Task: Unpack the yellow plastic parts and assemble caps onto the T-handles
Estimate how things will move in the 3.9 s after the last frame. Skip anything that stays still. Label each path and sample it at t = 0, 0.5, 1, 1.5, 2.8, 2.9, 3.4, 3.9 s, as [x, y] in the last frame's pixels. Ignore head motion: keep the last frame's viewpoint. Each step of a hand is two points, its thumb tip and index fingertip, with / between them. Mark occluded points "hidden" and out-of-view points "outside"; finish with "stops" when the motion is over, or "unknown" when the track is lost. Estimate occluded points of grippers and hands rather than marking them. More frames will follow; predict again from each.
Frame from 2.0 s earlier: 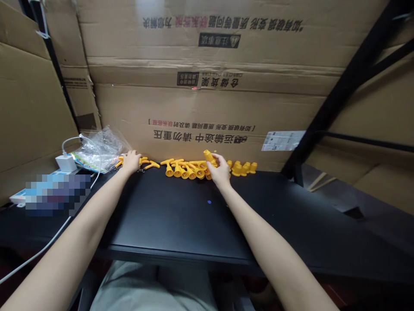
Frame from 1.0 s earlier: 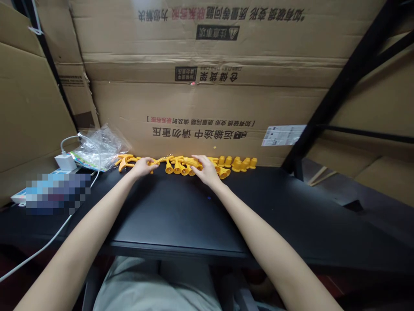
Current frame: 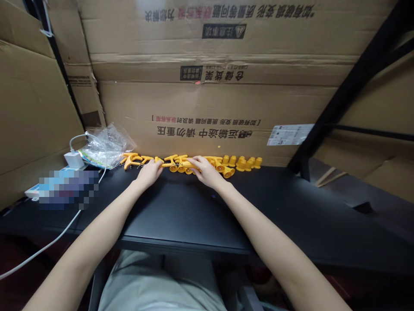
left hand: [162, 167]/[162, 165] [165, 168]/[165, 166] [166, 168]/[167, 167] [167, 168]/[167, 164] stops
right hand: [192, 168]/[184, 161] [184, 173]/[185, 162] [190, 157]/[190, 174] [190, 156]/[191, 174] [188, 164]/[185, 155] [188, 164]/[185, 157] [187, 165]/[186, 159] [189, 156]/[191, 168]

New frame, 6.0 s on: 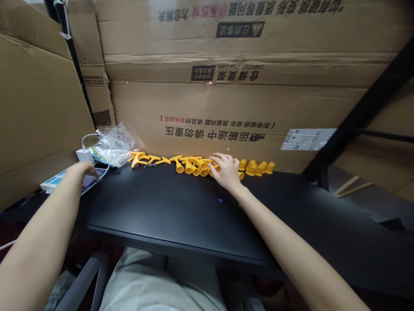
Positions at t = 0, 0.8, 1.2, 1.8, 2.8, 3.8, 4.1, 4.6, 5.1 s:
yellow plastic cap: hidden hidden hidden [251, 172] [243, 150] [189, 166] [187, 168] [194, 164] [196, 167]
yellow T-handle corkscrew: [163, 161] [163, 161] [163, 161] [163, 160] [149, 151] [158, 158] [166, 159] [173, 162] [177, 164]
right hand: [210, 163]/[208, 158] [261, 159]/[258, 156] [263, 170]/[262, 167] [246, 174]/[244, 171] [238, 155]/[246, 149] [189, 173]/[190, 163] [188, 174]/[188, 164] [195, 170]/[194, 160] [202, 158]/[200, 175]

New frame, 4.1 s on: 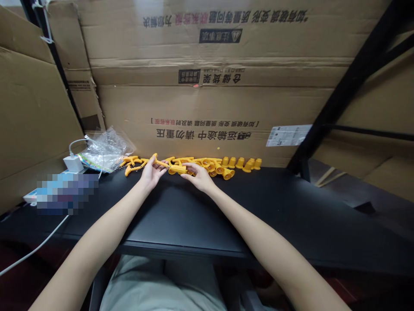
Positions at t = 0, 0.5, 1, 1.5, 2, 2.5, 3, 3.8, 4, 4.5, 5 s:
yellow plastic cap: [179, 169] [186, 165] [188, 168] [188, 166] [186, 164] [185, 164] [186, 164] [184, 167] [185, 164] [189, 164] [186, 166]
yellow T-handle corkscrew: [158, 162] [166, 164] [170, 166] [170, 165] [169, 164] [169, 164] [169, 165] [169, 167] [168, 164] [184, 154] [185, 157]
left hand: [155, 156]/[159, 156] [167, 168]/[167, 155] [170, 170]/[171, 167] [173, 170]/[172, 166] [173, 169]/[170, 165] [173, 168]/[169, 166] [173, 168]/[169, 166] [170, 168]/[169, 167] [172, 169]/[171, 160] [160, 169]/[161, 167] [162, 171]/[163, 171]
right hand: [181, 175]/[181, 165] [187, 171]/[186, 161] [193, 158]/[192, 176] [192, 157]/[193, 174] [188, 168]/[186, 159] [188, 169]/[186, 161] [187, 169]/[186, 161] [187, 167]/[186, 167] [189, 164]/[190, 164] [187, 165]/[183, 158] [184, 172]/[179, 164]

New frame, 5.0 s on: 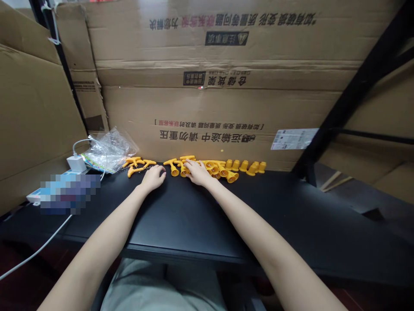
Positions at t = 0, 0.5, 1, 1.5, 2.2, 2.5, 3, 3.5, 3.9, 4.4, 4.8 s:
yellow plastic cap: hidden hidden hidden hidden [245, 166] [245, 166] [253, 156] [191, 167] [188, 170] stops
yellow T-handle corkscrew: [133, 171] [133, 171] [133, 171] [133, 171] [132, 171] [131, 170] [145, 157] [160, 166] [162, 166] [168, 168] [167, 171]
left hand: [165, 173]/[166, 173] [164, 173]/[166, 174] [165, 175]/[166, 175] [165, 175]/[167, 175] [141, 175]/[142, 168] [138, 174]/[138, 169] [146, 161]/[146, 159] [159, 169]/[161, 167] [159, 169]/[161, 167] [169, 172]/[170, 167] [166, 173]/[167, 169]
right hand: [187, 174]/[182, 166] [206, 153]/[205, 146] [252, 166]/[248, 164] [222, 164]/[220, 167] [243, 173]/[242, 171] [243, 172]/[243, 170] [247, 160]/[248, 155] [197, 173]/[194, 165] [194, 174]/[190, 166] [192, 175]/[187, 165] [190, 171]/[189, 172]

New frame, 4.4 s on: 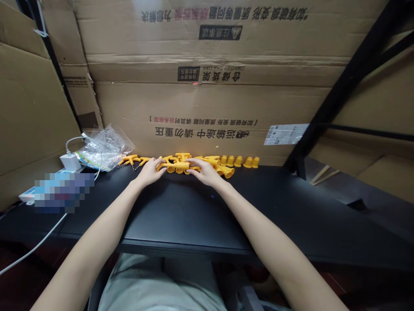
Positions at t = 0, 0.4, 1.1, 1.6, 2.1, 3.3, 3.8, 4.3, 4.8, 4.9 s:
right hand: [188, 171]/[183, 162] [186, 168]/[184, 169] [188, 158]/[191, 173] [187, 159]/[195, 171] [186, 166]/[188, 166] [186, 164]/[185, 157] [187, 160]/[187, 165] [188, 155]/[188, 166] stops

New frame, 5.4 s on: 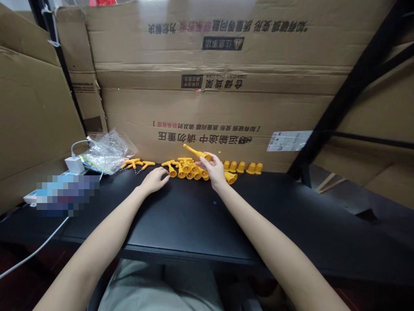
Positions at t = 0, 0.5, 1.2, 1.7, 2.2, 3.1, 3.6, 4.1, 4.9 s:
yellow plastic cap: [204, 156] [183, 165] [178, 171] hidden hidden hidden hidden hidden hidden
yellow T-handle corkscrew: [190, 149] [178, 157] [174, 163] hidden hidden hidden hidden hidden hidden
yellow plastic cap: hidden hidden hidden hidden hidden [242, 166] [235, 156] [216, 162] [194, 166]
yellow T-handle corkscrew: [147, 164] [147, 164] [147, 164] [147, 164] [147, 164] [147, 164] [147, 164] [148, 163] [155, 159]
left hand: [170, 176]/[170, 177] [169, 178]/[170, 181] [169, 181]/[170, 183] [169, 181]/[169, 183] [166, 179]/[166, 178] [165, 180]/[165, 173] [161, 175]/[162, 173] [148, 166]/[147, 163] [155, 157]/[153, 154]
right hand: [199, 156]/[203, 154] [179, 169]/[176, 163] [175, 170]/[178, 166] [177, 169]/[178, 163] [215, 164]/[211, 158] [226, 164]/[223, 164] [228, 157]/[228, 154] [211, 163]/[208, 161] [192, 173]/[194, 165]

